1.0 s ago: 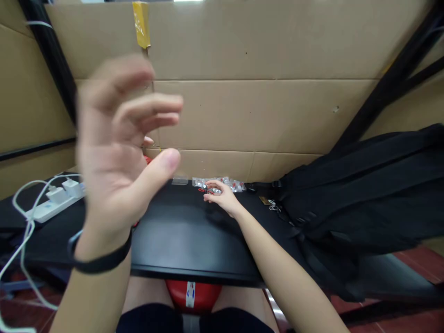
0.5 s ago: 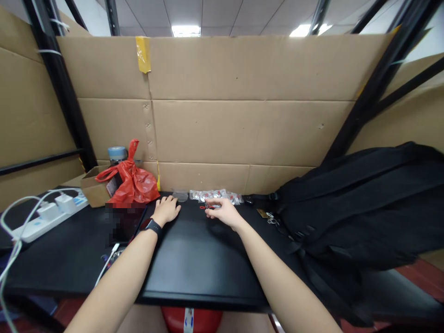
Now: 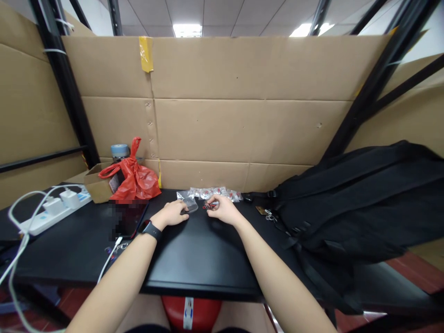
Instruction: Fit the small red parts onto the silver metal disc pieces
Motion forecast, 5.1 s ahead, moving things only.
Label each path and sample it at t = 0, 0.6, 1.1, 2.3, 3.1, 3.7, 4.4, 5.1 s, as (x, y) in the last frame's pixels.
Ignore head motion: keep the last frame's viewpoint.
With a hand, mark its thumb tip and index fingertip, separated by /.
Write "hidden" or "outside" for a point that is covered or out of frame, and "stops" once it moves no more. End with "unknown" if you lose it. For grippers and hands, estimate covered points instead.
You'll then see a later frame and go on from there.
clear plastic bag: (188, 203) (194, 205) (194, 205) (198, 207) (199, 212) (200, 210) (200, 214) (198, 201)
silver metal disc: (212, 204) (209, 213) (204, 212) (198, 206) (199, 211) (199, 213) (199, 214) (199, 201)
left hand: (188, 217)/(189, 213) (195, 228)/(203, 218) (195, 230)/(203, 224) (192, 212)/(195, 204) (192, 205)/(193, 201) (194, 214)/(198, 211) (197, 219)/(202, 216) (189, 212)/(185, 200)
right hand: (209, 213)/(209, 206) (209, 220)/(206, 215) (204, 217)/(205, 216) (207, 215)/(202, 212) (207, 208)/(211, 215) (201, 216)/(203, 212) (210, 208)/(210, 206) (212, 216)/(214, 207)

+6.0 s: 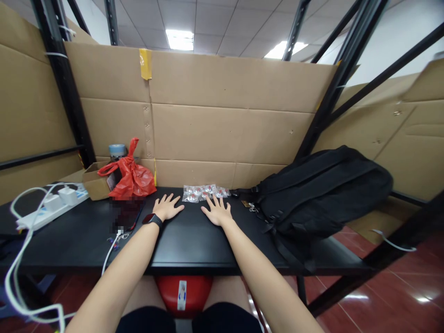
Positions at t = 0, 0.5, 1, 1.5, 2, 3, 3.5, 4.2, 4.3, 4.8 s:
clear plastic bag: (191, 197) (191, 197) (189, 201) (191, 205) (194, 205) (197, 204) (206, 192) (174, 182) (175, 189) (171, 189)
silver metal disc: (192, 197) (192, 197) (192, 200) (191, 203) (195, 201) (198, 201) (194, 210) stops
left hand: (185, 206)/(180, 197) (182, 199)/(179, 194) (183, 204)/(183, 195) (188, 207)/(188, 199) (188, 214)/(188, 209) (188, 213)/(188, 211) (184, 206)/(189, 194) (176, 189)/(178, 190) (174, 192)/(176, 191) (175, 198)/(175, 191)

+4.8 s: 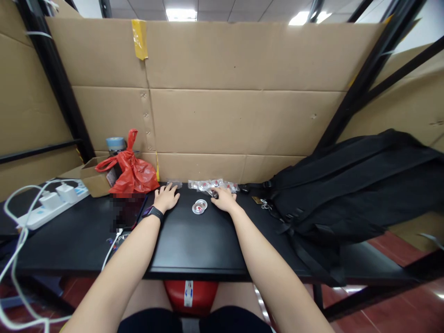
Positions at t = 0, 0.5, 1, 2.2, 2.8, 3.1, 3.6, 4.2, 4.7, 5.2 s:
clear plastic bag: (212, 191) (215, 190) (213, 194) (215, 196) (222, 195) (214, 186) (175, 178) (177, 184) stops
silver metal disc: hidden hidden (214, 196) (212, 199) (211, 207) stops
silver metal disc: hidden hidden hidden hidden hidden hidden (211, 204) (205, 204) (202, 191) (204, 190)
left hand: (179, 193)/(178, 187) (188, 199)/(190, 194) (190, 200)/(192, 196) (190, 200)/(193, 197) (192, 201)/(196, 194) (205, 206)/(213, 193) (179, 186)/(182, 187) (181, 188)/(182, 184) (196, 195)/(198, 193) (198, 190)/(194, 189)
right hand: (213, 199)/(211, 190) (217, 189)/(216, 190) (217, 188)/(218, 191) (219, 183)/(222, 180) (227, 179)/(232, 175) (223, 182)/(226, 177) (217, 189)/(215, 189) (201, 213)/(196, 206) (200, 191)/(202, 193) (204, 184)/(206, 187)

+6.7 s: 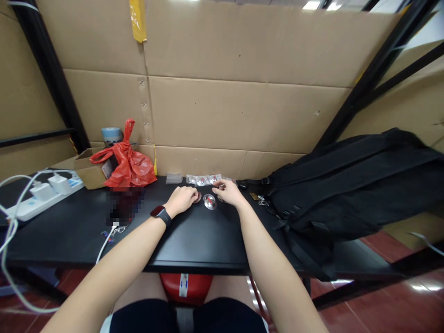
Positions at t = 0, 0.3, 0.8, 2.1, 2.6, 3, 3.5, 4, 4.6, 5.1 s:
silver metal disc: (197, 197) (200, 188) (201, 189) (211, 188) (201, 190) (207, 185) (221, 195) hidden hidden hidden
silver metal disc: (210, 202) (210, 202) (210, 202) (210, 202) (210, 202) (210, 202) (210, 202) (206, 197) (199, 186) (222, 195)
small red plastic part: (197, 197) (199, 189) hidden hidden (199, 190) (195, 190) (185, 197) hidden hidden (183, 197)
small red plastic part: (210, 201) (210, 201) (210, 201) (210, 201) (210, 201) (210, 201) (210, 201) (204, 195) (197, 187) (184, 191)
left hand: (197, 197)/(197, 200) (196, 189)/(198, 191) (197, 190)/(198, 192) (193, 194)/(195, 192) (199, 194)/(200, 194) (189, 192)/(192, 192) (183, 195)/(185, 195) (197, 197)/(202, 196) (199, 190)/(200, 190) (180, 193)/(182, 193)
right hand: (212, 191)/(213, 187) (195, 197)/(196, 185) (198, 196)/(201, 185) (205, 188)/(209, 190) (199, 185)/(201, 190) (202, 189)/(206, 183) (218, 202)/(217, 193) (204, 195)/(210, 196) (197, 188)/(202, 187) (217, 201)/(219, 193)

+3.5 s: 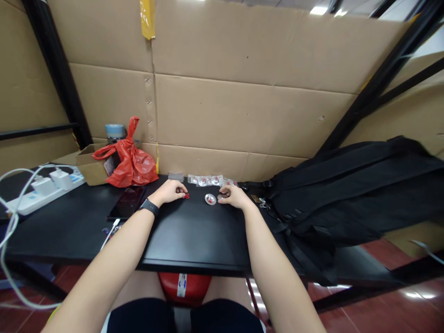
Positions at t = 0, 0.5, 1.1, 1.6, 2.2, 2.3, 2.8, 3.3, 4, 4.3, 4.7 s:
clear plastic bag: hidden hidden hidden hidden (227, 184) (227, 184) (226, 184) (222, 181) (207, 189) (204, 191) (203, 183)
silver metal disc: (210, 199) (210, 198) (204, 186) (224, 196) (223, 198) (223, 198) (223, 198) (223, 198) (223, 198) (223, 198) hidden
silver metal disc: hidden hidden hidden hidden hidden hidden hidden (220, 180) (203, 212) stops
small red plastic part: (211, 200) (206, 194) (200, 187) (186, 191) hidden hidden hidden hidden hidden hidden hidden
left hand: (185, 195)/(187, 195) (199, 197)/(204, 196) (202, 190)/(202, 190) (182, 192)/(184, 193) (186, 199)/(187, 196) (185, 198)/(188, 196) (179, 197)/(186, 197) (193, 188)/(194, 185) (209, 199)/(207, 183) (201, 183)/(198, 174) (198, 184)/(190, 178)
right hand: (219, 203)/(219, 193) (206, 195)/(211, 196) (200, 188)/(205, 187) (219, 201)/(221, 193) (226, 195)/(224, 193) (229, 193)/(225, 188) (231, 192)/(222, 186) (219, 181)/(221, 177) (213, 179)/(213, 183) (208, 183)/(210, 184) (208, 187)/(211, 175)

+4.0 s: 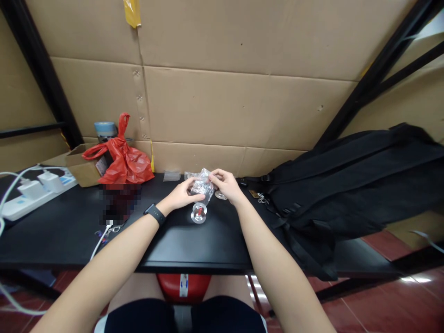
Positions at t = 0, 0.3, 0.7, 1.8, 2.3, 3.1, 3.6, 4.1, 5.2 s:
clear plastic bag: (202, 187) (200, 189) (198, 181) (174, 175) stops
silver metal disc: (199, 210) (199, 210) (199, 210) (199, 210) (198, 210) (199, 186) (219, 185) (220, 192) hidden
small red plastic part: (201, 212) (201, 212) (201, 212) (201, 212) (201, 210) (197, 186) (178, 189) (171, 195) (175, 194)
left hand: (204, 197)/(203, 180) (196, 180)/(194, 171) (193, 182)/(185, 176) (171, 182)/(177, 176) (175, 184)/(181, 183) (197, 188)/(197, 193) (174, 188)/(178, 188) (170, 190)/(171, 191) (178, 190)/(177, 191)
right hand: (208, 176)/(209, 179) (204, 181)/(206, 180) (203, 185)/(206, 171) (199, 200)/(195, 195) (201, 214)/(198, 211) (194, 187)/(197, 187) (212, 187)/(216, 184) (217, 199)/(218, 192) (203, 220)/(195, 207)

